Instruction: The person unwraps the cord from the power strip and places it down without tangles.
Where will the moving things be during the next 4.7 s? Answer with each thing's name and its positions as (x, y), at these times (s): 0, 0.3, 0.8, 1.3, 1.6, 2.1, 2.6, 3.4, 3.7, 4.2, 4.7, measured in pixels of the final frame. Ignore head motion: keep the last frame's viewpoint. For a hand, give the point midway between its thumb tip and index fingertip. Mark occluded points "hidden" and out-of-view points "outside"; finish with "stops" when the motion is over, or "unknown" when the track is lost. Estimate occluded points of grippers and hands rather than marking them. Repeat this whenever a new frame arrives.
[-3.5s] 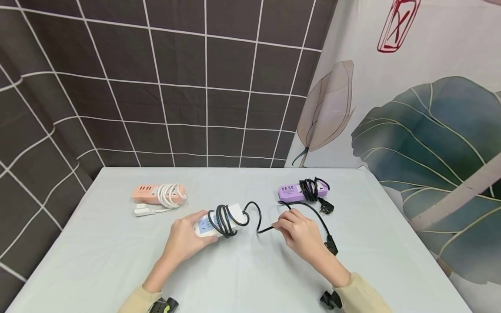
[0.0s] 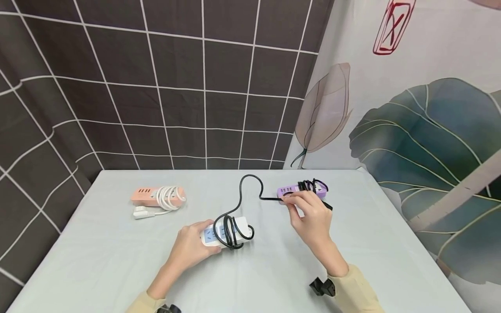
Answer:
white power strip with black cord: (226, 232) (225, 230) (219, 225) (215, 221) (213, 218) (212, 218) (213, 220) (219, 224) stops
left hand: (219, 237) (218, 235) (213, 230) (209, 226) (206, 225) (205, 224) (207, 226) (212, 229) stops
right hand: (290, 200) (296, 200) (299, 206) (301, 216) (298, 224) (291, 239) (281, 249) (273, 244) (268, 229) (257, 213) (249, 211)

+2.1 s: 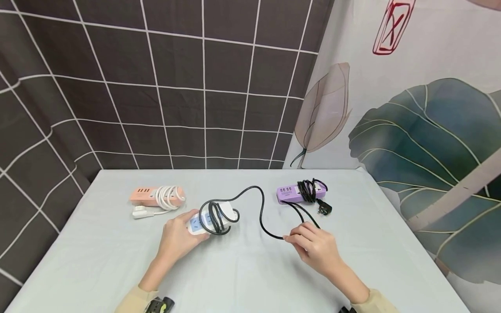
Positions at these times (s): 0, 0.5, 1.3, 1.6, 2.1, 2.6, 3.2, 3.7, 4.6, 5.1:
white power strip with black cord: (211, 217) (213, 220) (218, 224) (219, 224) (220, 225) (220, 226) (220, 227) (221, 230) (221, 228) (218, 225)
left hand: (204, 224) (206, 225) (211, 229) (212, 230) (213, 230) (213, 231) (213, 232) (215, 234) (215, 231) (212, 231)
right hand: (290, 239) (281, 249) (273, 244) (268, 228) (257, 213) (248, 211) (247, 212) (248, 208) (252, 209) (258, 212)

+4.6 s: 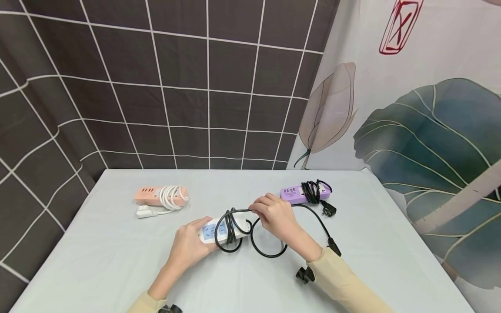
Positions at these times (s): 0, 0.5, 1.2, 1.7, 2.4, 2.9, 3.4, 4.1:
right hand: (256, 210) (262, 213) (274, 217) (285, 218) (286, 216) (282, 221) (283, 234) (272, 220)

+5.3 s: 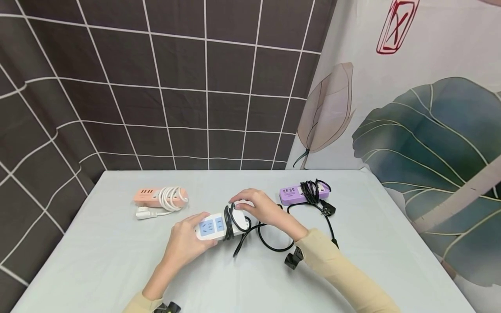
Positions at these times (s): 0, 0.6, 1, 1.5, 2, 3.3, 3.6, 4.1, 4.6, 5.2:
white power strip with black cord: (221, 225) (216, 225) (212, 223) (210, 218) (208, 216) (202, 221) (201, 220) (200, 216) (196, 212) (200, 211)
left hand: (214, 228) (210, 229) (207, 228) (204, 224) (202, 222) (197, 226) (195, 225) (194, 221) (190, 218) (194, 217)
right hand: (236, 206) (237, 210) (239, 215) (247, 219) (259, 215) (276, 215) (277, 221) (275, 231) (276, 236) (275, 220)

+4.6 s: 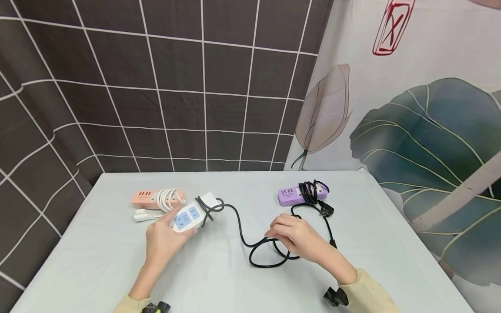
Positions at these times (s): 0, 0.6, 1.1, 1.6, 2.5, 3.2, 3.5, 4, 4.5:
white power strip with black cord: (194, 213) (198, 212) (203, 216) (209, 220) (212, 220) (213, 213) (214, 212) (214, 212) (216, 215)
left hand: (188, 219) (192, 219) (198, 221) (203, 224) (207, 224) (208, 218) stops
right hand: (274, 236) (273, 221) (260, 212) (237, 210) (234, 217) (243, 217) (247, 220) (253, 222) (258, 217)

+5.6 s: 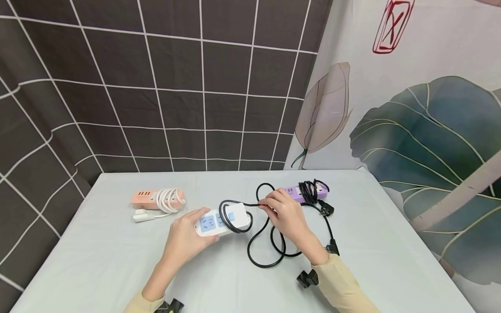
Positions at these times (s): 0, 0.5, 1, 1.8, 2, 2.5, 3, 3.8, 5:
white power strip with black cord: (221, 220) (220, 222) (217, 221) (211, 216) (210, 215) (212, 216) (216, 218) (216, 233) (172, 248)
left hand: (215, 224) (214, 226) (211, 225) (204, 221) (203, 221) (206, 222) (210, 225) (210, 235) (166, 253)
right hand: (263, 206) (267, 210) (271, 221) (280, 235) (282, 237) (288, 231) (285, 222) (289, 210) (311, 243)

